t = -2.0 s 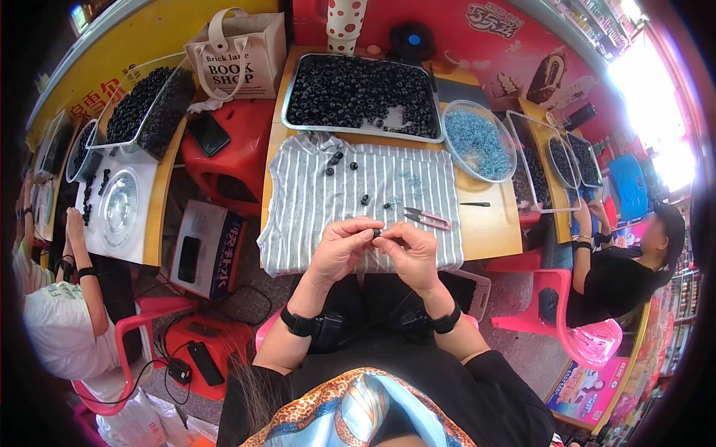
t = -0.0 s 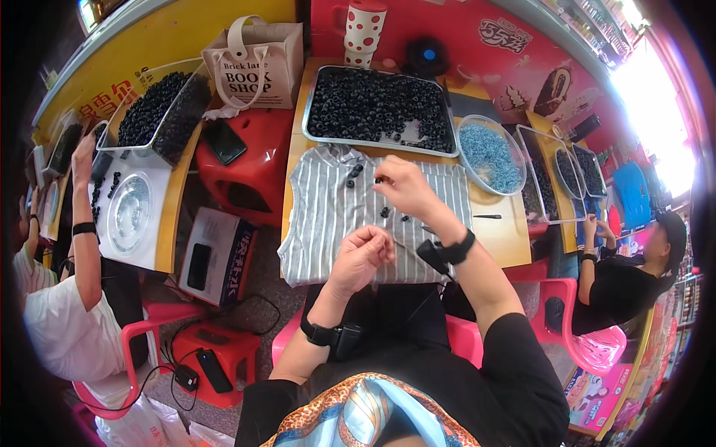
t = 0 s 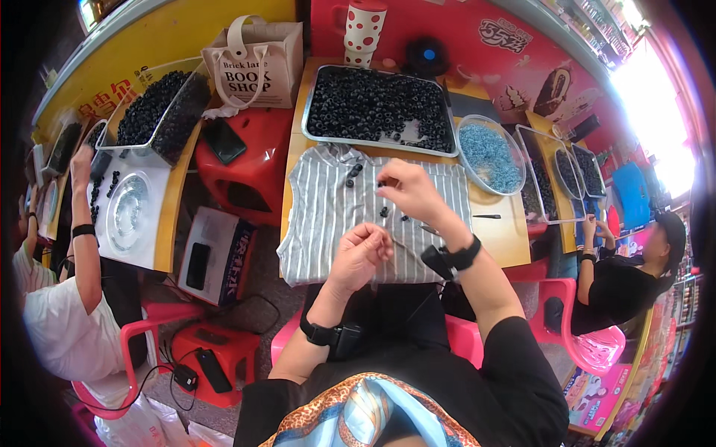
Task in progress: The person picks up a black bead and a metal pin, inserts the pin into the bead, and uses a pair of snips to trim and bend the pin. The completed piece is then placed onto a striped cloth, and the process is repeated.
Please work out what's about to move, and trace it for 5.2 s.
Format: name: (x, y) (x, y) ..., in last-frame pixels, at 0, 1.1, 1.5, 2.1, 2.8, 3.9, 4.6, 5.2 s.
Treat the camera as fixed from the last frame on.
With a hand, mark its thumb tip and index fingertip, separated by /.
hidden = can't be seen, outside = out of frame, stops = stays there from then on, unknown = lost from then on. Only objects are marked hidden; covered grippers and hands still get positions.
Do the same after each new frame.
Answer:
black bead: (381, 184) (383, 231) (390, 238) (391, 239) (393, 241) (396, 243) (396, 254) (552, 179)
left hand: (376, 234)/(384, 237) (369, 228)/(381, 222) (378, 234)/(388, 231) (383, 237)/(392, 231) (384, 240)/(392, 234) (385, 242)/(392, 233) (386, 251)/(394, 228) (383, 242)/(396, 239)
right hand: (381, 194)/(379, 184) (401, 238)/(404, 232) (390, 246)/(395, 245) (391, 246)/(394, 247) (414, 224)/(416, 222) (395, 250)/(403, 247) (391, 262)/(391, 248) (542, 184)/(551, 176)

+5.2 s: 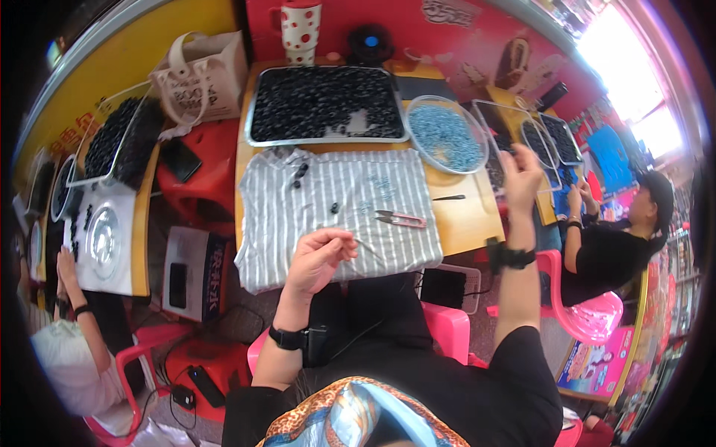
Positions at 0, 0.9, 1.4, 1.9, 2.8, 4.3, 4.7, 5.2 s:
black bead: (296, 184) (323, 218) (339, 238) (336, 230) (334, 228) (326, 227) (329, 230) (336, 236)
left hand: (336, 240)/(348, 235) (338, 241)/(348, 240) (330, 235)/(337, 229) (327, 231)/(335, 220) (324, 230)/(332, 220) (316, 231)/(324, 219) (320, 232)/(328, 220) (330, 239)/(336, 227)
right hand: (503, 157)/(512, 148) (309, 193)/(311, 188) (346, 245)/(342, 235) (351, 228)/(356, 226) (346, 236)/(348, 230) (333, 213)/(337, 210) (343, 236)/(342, 231) (339, 247)/(345, 241)

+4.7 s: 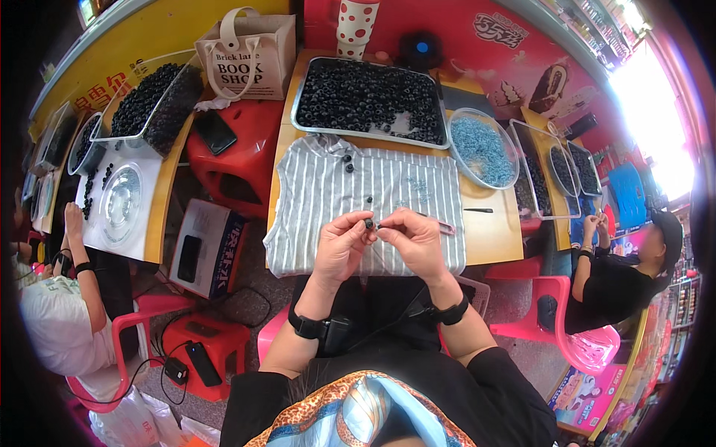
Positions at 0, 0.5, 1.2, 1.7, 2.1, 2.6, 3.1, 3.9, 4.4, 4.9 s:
black bead: (368, 223) (375, 230) (375, 234) (376, 235) (379, 240) (389, 228) hidden hidden hidden hidden
black bead: (349, 168) (349, 168) (349, 168) (349, 168) (349, 168) (349, 168) (349, 168) hidden hidden (364, 229)
black bead: (347, 159) (347, 159) (347, 159) (347, 159) (347, 159) (347, 159) (347, 159) (381, 190) (384, 214) (384, 214)
left hand: (359, 224)/(368, 214) (368, 232)/(376, 221) (368, 234)/(371, 215) (370, 236)/(374, 226) (370, 236)/(376, 213) (364, 236)/(378, 222) (364, 229)/(375, 218) (366, 226)/(375, 218) (367, 226)/(375, 216) (350, 212)/(374, 204)
right hand: (382, 232)/(382, 226) (376, 241)/(383, 237) (377, 242)/(382, 231) (376, 244)/(385, 242) (376, 248)/(373, 226) (394, 239)/(399, 230) (498, 173)/(503, 163) (378, 201)/(378, 189) (386, 237)/(385, 228) (388, 229)/(389, 225)

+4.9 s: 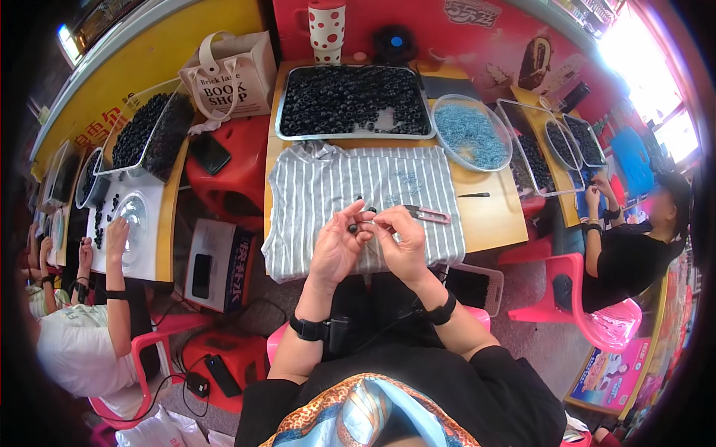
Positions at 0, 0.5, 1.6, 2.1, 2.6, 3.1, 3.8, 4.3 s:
black bead: (352, 228) (356, 229) (366, 230) (369, 232) (363, 228) (365, 228) (368, 231) (367, 235)
left hand: (337, 214)/(361, 203) (332, 215)/(361, 204) (365, 237)/(364, 223) (370, 241)/(369, 228) (361, 235)/(361, 221) (361, 234)/(365, 220) (364, 236)/(365, 225) (366, 242)/(369, 233)
right hand: (376, 225)/(375, 221) (361, 237)/(356, 225) (378, 231)/(378, 227) (380, 234)/(380, 231) (394, 230)/(389, 225) (409, 216)/(403, 208) (377, 236)/(381, 231) (370, 237)/(381, 234)

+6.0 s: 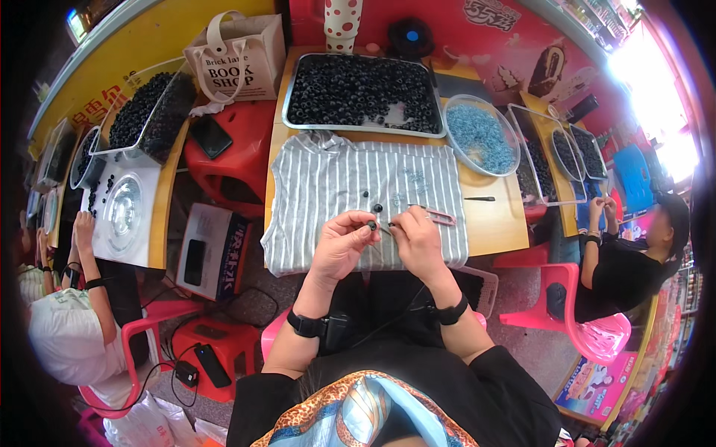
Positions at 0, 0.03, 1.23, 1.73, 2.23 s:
black bead: (371, 226) (372, 227) (376, 242) (377, 236) hidden
left hand: (364, 229)/(370, 217) (365, 229)/(371, 216) (370, 240)/(378, 212) (368, 235)/(378, 215) (115, 365)/(79, 322)
right hand: (395, 228)/(397, 222) (394, 228)/(397, 222) (374, 253)/(370, 230) (378, 246)/(381, 238) (551, 171)/(561, 167)

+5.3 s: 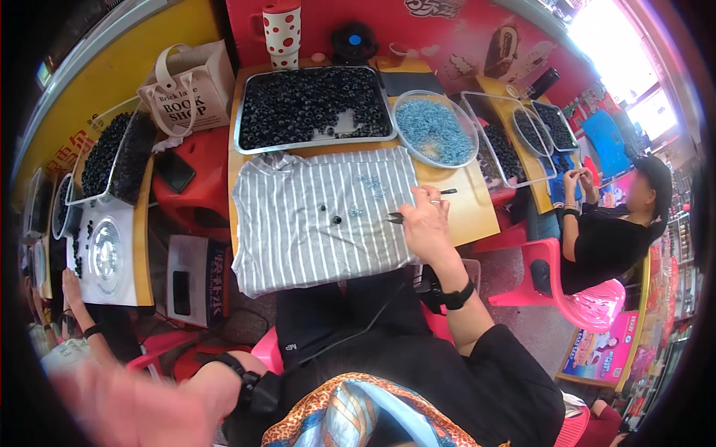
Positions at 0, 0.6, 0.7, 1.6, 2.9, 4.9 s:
red-handled snips: (403, 218) (424, 217) stops
left hand: (108, 414)/(66, 341) (353, 229)/(356, 219) (358, 228)/(361, 216) (363, 233)/(367, 228) (366, 232)/(368, 238) (363, 226)/(365, 223)
right hand: (404, 223)/(402, 212) (372, 224)/(373, 219) (372, 229)/(374, 223) (375, 231)/(378, 229) (379, 234)/(382, 233) (373, 224)/(375, 222)

